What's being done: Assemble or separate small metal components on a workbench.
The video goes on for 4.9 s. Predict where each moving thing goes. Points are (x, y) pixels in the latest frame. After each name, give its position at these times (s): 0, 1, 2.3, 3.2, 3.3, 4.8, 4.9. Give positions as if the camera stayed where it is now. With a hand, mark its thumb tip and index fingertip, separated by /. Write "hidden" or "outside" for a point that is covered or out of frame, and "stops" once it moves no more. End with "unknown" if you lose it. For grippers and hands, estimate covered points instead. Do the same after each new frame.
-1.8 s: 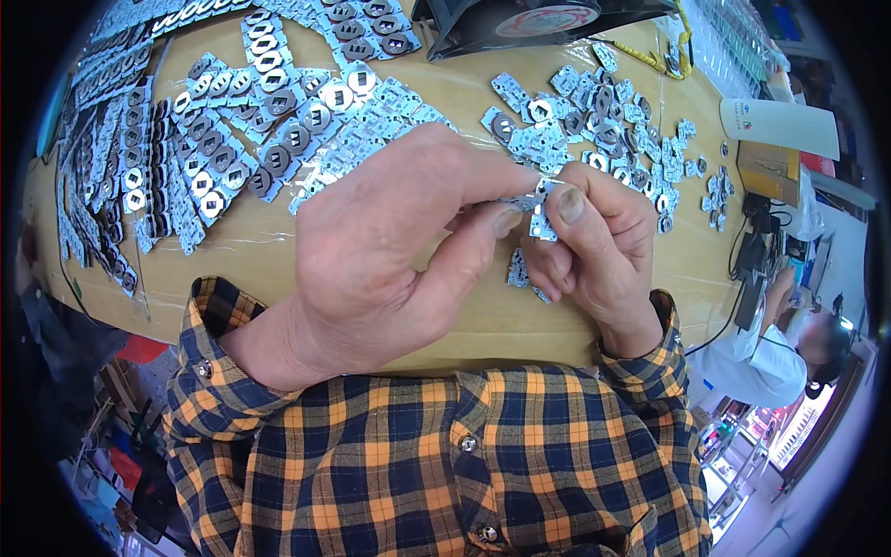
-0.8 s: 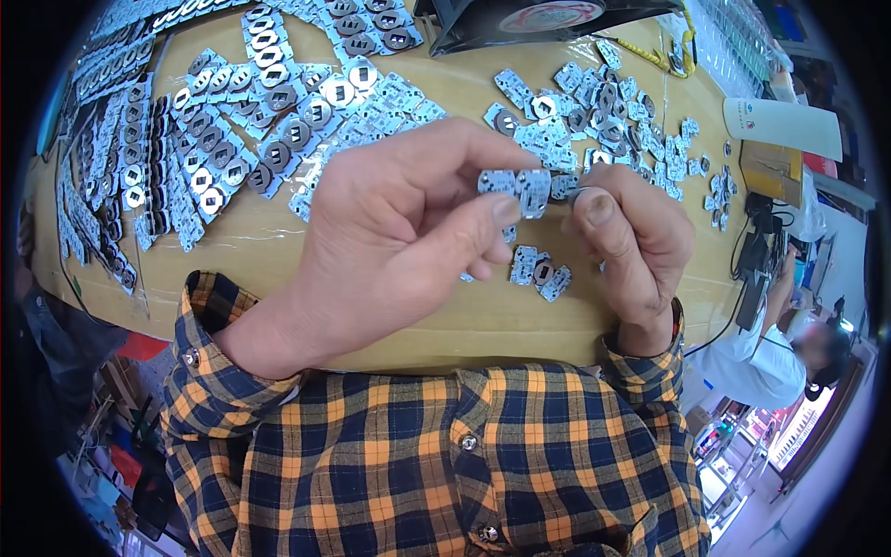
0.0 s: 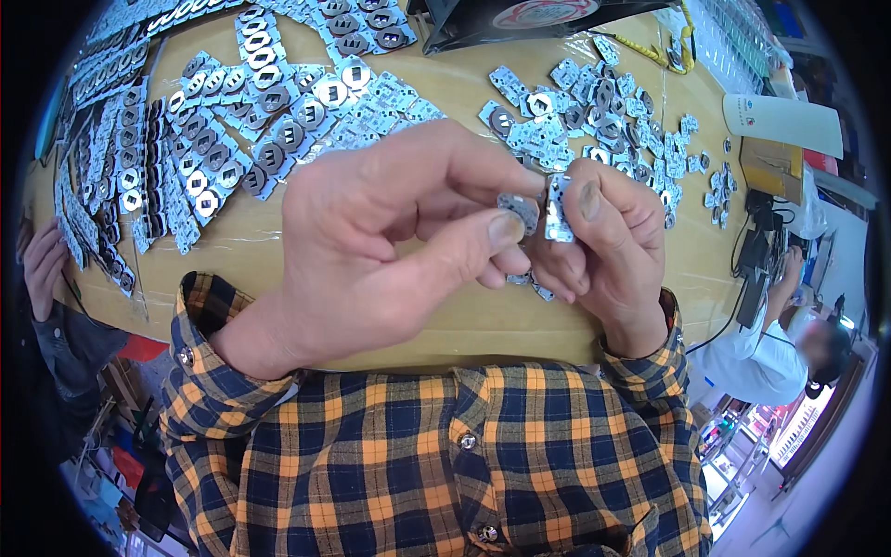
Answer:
short circuit board strip: (518, 212) (525, 212) (531, 214) (548, 220) (548, 221) hidden hidden
long circuit board strip: (359, 114) (359, 114) (359, 114) (359, 114) (359, 114) (371, 132) (371, 143)
long circuit board strip: hidden (405, 139) (405, 139) (405, 139) (405, 139) (405, 139) (399, 197)
left hand: (511, 223)/(521, 180) (496, 227)/(522, 193) (514, 225)/(530, 197) (526, 253)/(534, 200) (524, 252)/(531, 202) (368, 140)/(354, 101) (372, 143)/(358, 106)
right hand: (585, 186)/(564, 239) (573, 191)/(553, 238) (606, 168)/(578, 215) (583, 185)/(549, 233) (581, 186)/(548, 234) (508, 304)/(513, 308) (535, 234)/(534, 249)

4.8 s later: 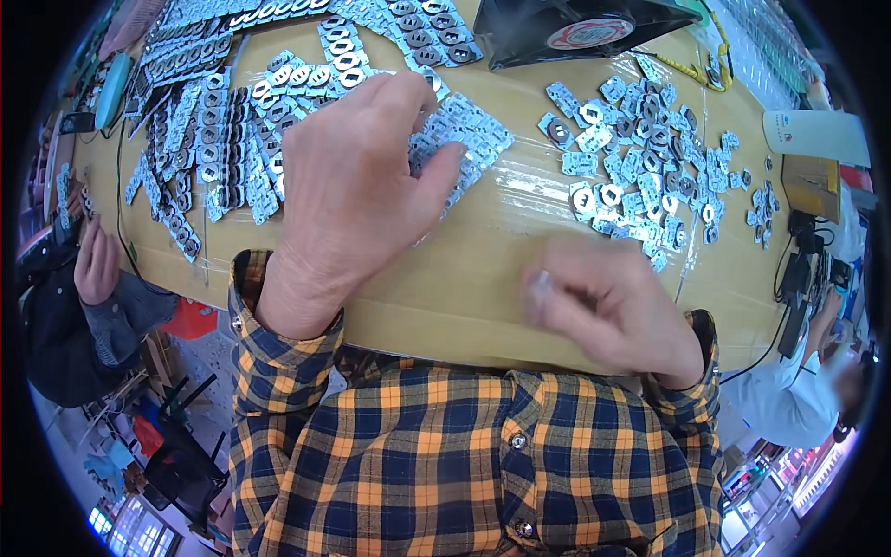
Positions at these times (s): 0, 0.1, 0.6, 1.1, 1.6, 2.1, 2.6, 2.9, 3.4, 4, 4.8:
long circuit board strip: (443, 132) (442, 142) (500, 154) (529, 153) (533, 195) (545, 216) (588, 183) (591, 181) (589, 196) (537, 211) (525, 201)
long circuit board strip: (476, 156) (466, 188) (447, 233) stops
silver coin cell battery: (540, 285) (550, 276) (607, 215) (642, 192) hidden hidden hidden hidden hidden hidden hidden
left hand: (438, 142)/(427, 106) (441, 144)/(431, 109) (477, 109)/(478, 86) (476, 116)/(468, 127) (498, 173)/(485, 161) (561, 228)/(563, 213) (527, 195)/(571, 161) (534, 196)/(584, 160) (540, 204)/(579, 175) (568, 222)/(567, 205) (575, 208)/(561, 175)
right hand: (558, 298)/(562, 304) (585, 233)/(584, 250) (622, 216)/(599, 253) (654, 189)/(622, 220) (639, 201)/(618, 231) (613, 210)/(604, 239) (626, 173)/(616, 216) (622, 181)/(605, 220) (622, 181)/(609, 224) (618, 210)/(605, 233) (619, 192)/(611, 236)

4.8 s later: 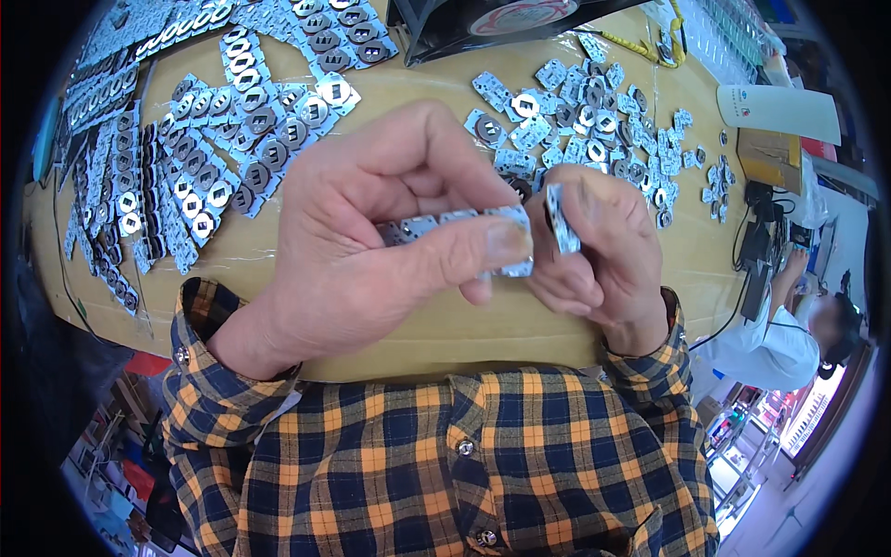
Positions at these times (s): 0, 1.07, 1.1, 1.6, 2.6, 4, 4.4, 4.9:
long circuit board strip: (457, 230) (451, 197) (452, 194) (473, 213) (515, 198) (491, 202) (523, 202) (524, 226)
left hand: (516, 233)/(497, 191) (479, 206)/(501, 162) (480, 202)/(496, 156) (495, 236)/(500, 198) (475, 207)/(508, 173) (505, 213)/(509, 200) (490, 213)/(512, 169) (497, 228)/(523, 193)
right hand: (566, 199)/(559, 247) (574, 175)/(562, 206) (578, 172)/(568, 196) (535, 227)/(535, 234) (562, 184)/(549, 227) (589, 173)/(569, 237) (581, 186)/(548, 223) (583, 174)/(569, 223)

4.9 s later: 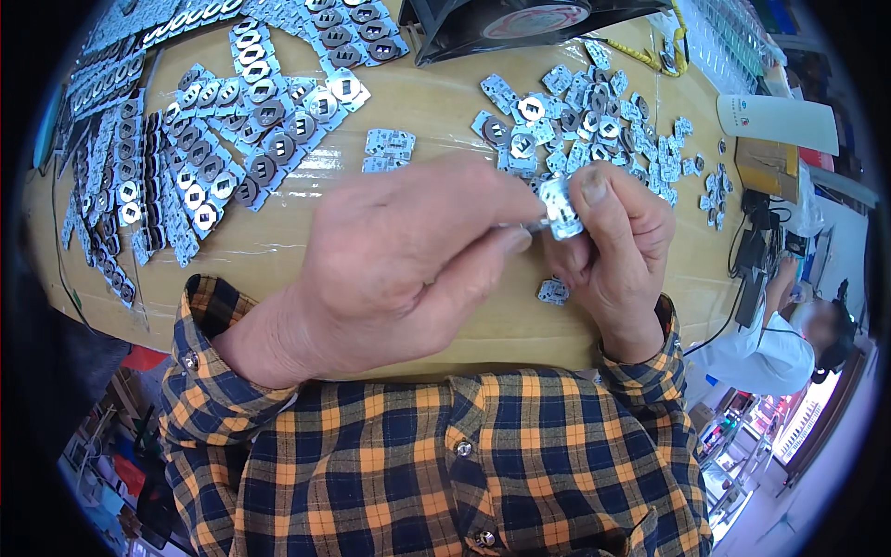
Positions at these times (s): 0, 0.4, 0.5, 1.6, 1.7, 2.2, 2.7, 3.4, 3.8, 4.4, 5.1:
long circuit board strip: (526, 227) (525, 214) (520, 219) (516, 192) (520, 216) (525, 214) (550, 245) hidden hidden hidden hidden
long circuit board strip: (387, 153) (387, 153) (387, 153) (387, 153) (387, 153) (387, 153) (387, 153) (387, 153) (387, 153) (410, 160) (453, 271)
silver coin cell battery: hidden hidden hidden hidden hidden (556, 206) hidden hidden (457, 328) (562, 189) hidden
left hand: (500, 228)/(527, 194) (505, 222)/(529, 189) (504, 223)/(525, 192) (500, 212)/(518, 176) (497, 216)/(517, 183) (512, 213)/(521, 189) (518, 240)/(533, 214) (485, 169)/(469, 104) (370, 135)/(358, 148) (402, 177)/(394, 135) (464, 285)/(470, 267)
right hand: (584, 177)/(568, 225) (560, 215)/(552, 233) (542, 222)/(543, 233) (575, 195)/(546, 230) (574, 193)/(548, 234) (556, 208)/(551, 226) (574, 208)/(562, 273) (637, 165)/(607, 194) (481, 308)/(472, 328) (575, 194)/(539, 217) (524, 267)/(532, 282)

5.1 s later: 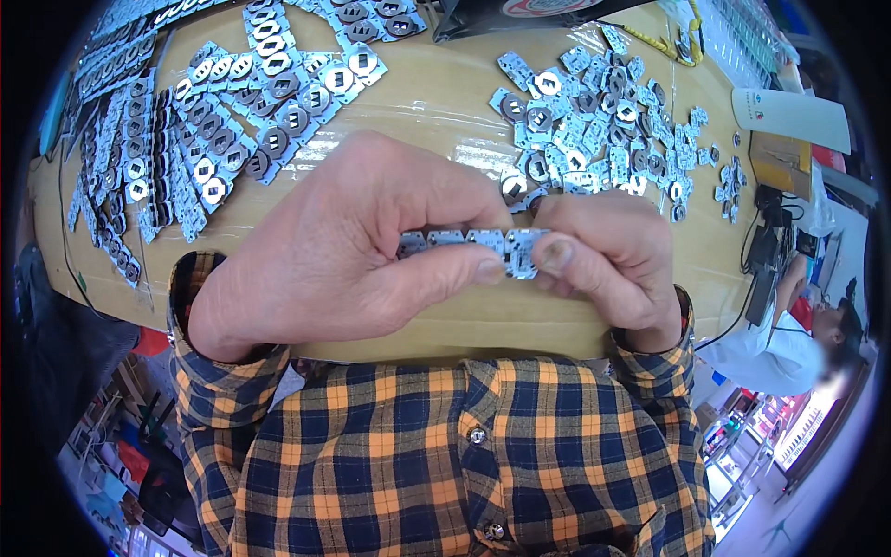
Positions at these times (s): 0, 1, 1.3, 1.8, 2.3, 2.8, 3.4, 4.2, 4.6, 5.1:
long circuit board strip: (471, 248) (531, 185) (533, 182) (482, 218) (482, 225) (504, 187) (539, 198) (492, 243) (491, 263) (493, 265)
silver coin cell battery: hidden hidden hidden hidden hidden hidden hidden (585, 245) (564, 268) hidden
left hand: (482, 261)/(488, 243) (481, 181)/(528, 151) (479, 179)/(517, 151) (510, 231)/(530, 206) (515, 242)/(521, 200) (490, 195)/(542, 155) (504, 206)/(536, 177) (515, 255)/(523, 231) (515, 279)/(522, 253) (527, 273)/(519, 252)
right hand: (544, 244)/(550, 262) (572, 176)/(563, 217) (579, 173)/(568, 219) (567, 214)/(556, 235) (565, 217)/(552, 242) (580, 166)/(572, 220) (589, 165)/(579, 219) (599, 251)/(582, 276) (573, 280)/(560, 287) (592, 248)/(567, 295)

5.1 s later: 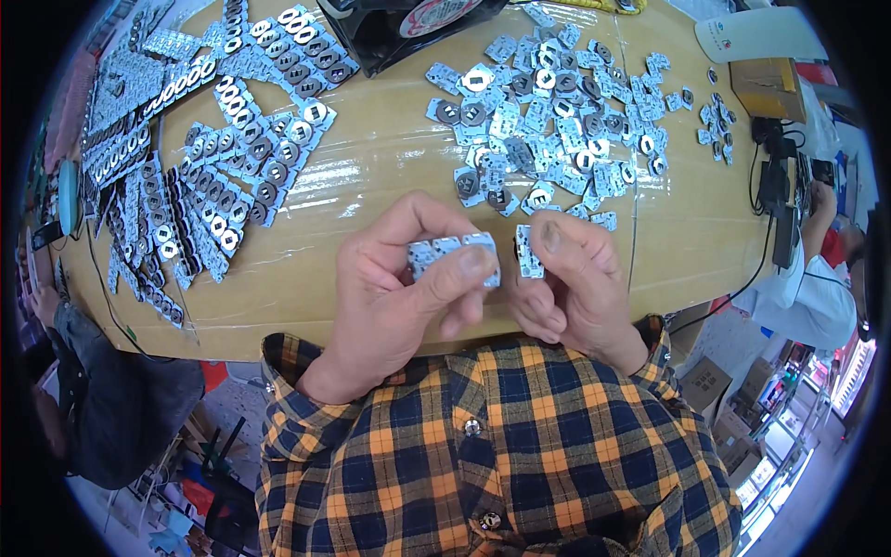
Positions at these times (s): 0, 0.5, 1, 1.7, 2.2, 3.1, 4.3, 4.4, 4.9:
long circuit board strip: (452, 256) (486, 247) (486, 273) (470, 254) (485, 251) (477, 246) (479, 248) (475, 248) (474, 237)
small circuit board: hidden hidden hidden hidden hidden hidden (512, 251) (510, 251) (520, 216)
left hand: (480, 258)/(478, 239) (466, 257)/(474, 237) (488, 279)/(494, 252) (472, 262)/(471, 240) (465, 256)/(477, 228) (471, 255)/(481, 221) (470, 261)/(473, 227) (470, 260)/(463, 224) (464, 249)/(463, 214)
right hand: (548, 222)/(531, 271) (531, 228)/(520, 268) (555, 211)/(549, 233) (503, 260)/(514, 255) (530, 232)/(517, 273) (531, 233)/(532, 249) (528, 229)/(522, 274) (524, 224)/(520, 275) (529, 210)/(529, 243)

